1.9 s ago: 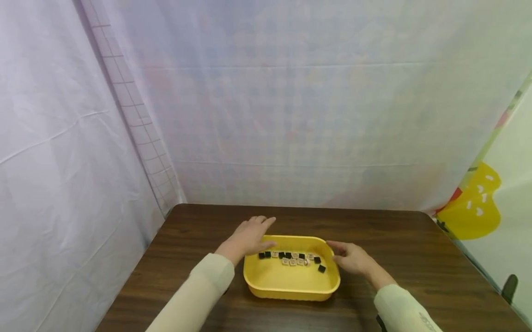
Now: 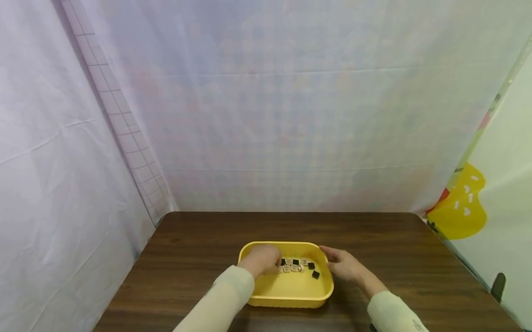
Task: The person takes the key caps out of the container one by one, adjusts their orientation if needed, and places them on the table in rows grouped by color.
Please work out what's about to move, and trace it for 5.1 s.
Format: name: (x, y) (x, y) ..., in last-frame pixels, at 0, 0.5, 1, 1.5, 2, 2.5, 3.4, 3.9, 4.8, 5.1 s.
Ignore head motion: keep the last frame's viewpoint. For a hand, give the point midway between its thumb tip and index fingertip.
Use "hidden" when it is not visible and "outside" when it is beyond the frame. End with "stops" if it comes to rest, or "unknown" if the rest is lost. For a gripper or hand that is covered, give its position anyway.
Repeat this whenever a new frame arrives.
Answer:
pale pink key cap: (280, 269) (280, 269) (280, 262) (281, 254) (281, 274) (296, 294) stops
pale pink key cap: (287, 269) (287, 269) (287, 269) (287, 269) (287, 269) (287, 269) (288, 269) (287, 267) (284, 259) (285, 255)
left hand: (284, 266) (284, 266) (286, 260) (289, 252) (286, 255) (294, 266) (291, 269) (290, 266) (289, 258) (292, 253)

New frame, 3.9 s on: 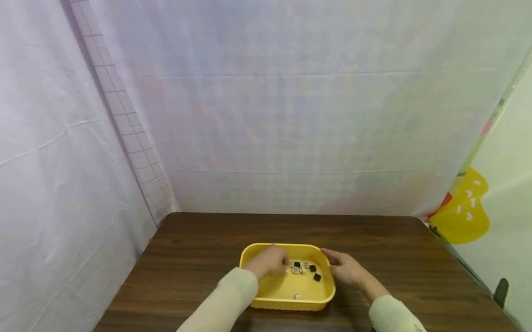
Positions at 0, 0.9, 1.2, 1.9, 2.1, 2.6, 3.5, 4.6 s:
pale pink key cap: (288, 269) (286, 262) (287, 257) (254, 235) (245, 229) (221, 244) (219, 259) (218, 261)
left hand: (292, 268) (290, 260) (294, 255) (275, 229) (257, 228) (232, 242) (229, 258) (247, 235)

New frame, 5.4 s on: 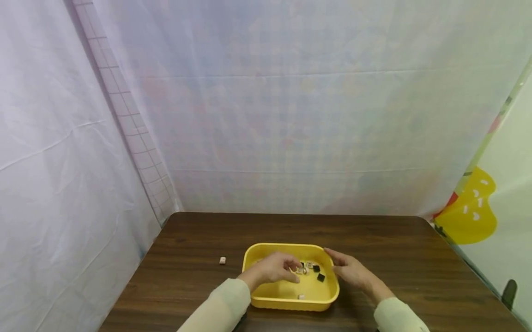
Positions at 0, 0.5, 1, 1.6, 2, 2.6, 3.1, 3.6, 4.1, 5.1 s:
pale pink key cap: (302, 297) (302, 297) (306, 293) (304, 287) (298, 270) (282, 250) (243, 237) (215, 249) (217, 256) (217, 260)
left hand: (307, 271) (312, 289) (313, 288) (312, 287) (307, 269) (291, 248) (253, 236) (226, 248) (228, 254) (225, 258)

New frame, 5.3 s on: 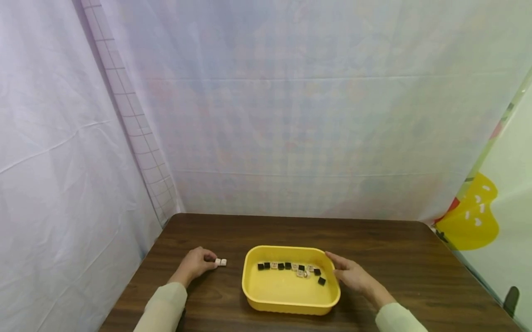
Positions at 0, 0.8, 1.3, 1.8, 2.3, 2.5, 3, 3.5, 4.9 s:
pale pink key cap: (306, 275) (306, 275) (306, 275) (306, 275) (306, 275) (306, 275) (307, 274) (306, 272) (278, 246)
left hand: (226, 260) (227, 255) (256, 232) (296, 240) (314, 259) (315, 263) (318, 271) (314, 270) (288, 243)

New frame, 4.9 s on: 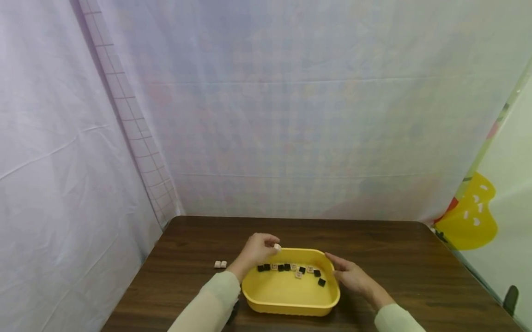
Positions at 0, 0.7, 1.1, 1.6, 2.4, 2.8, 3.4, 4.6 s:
pale pink key cap: (277, 247) (235, 240) (217, 244) (208, 258) (211, 264) stops
left hand: (288, 244) (245, 239) (227, 244) (217, 257) (220, 262) (221, 262) (222, 250) (304, 234)

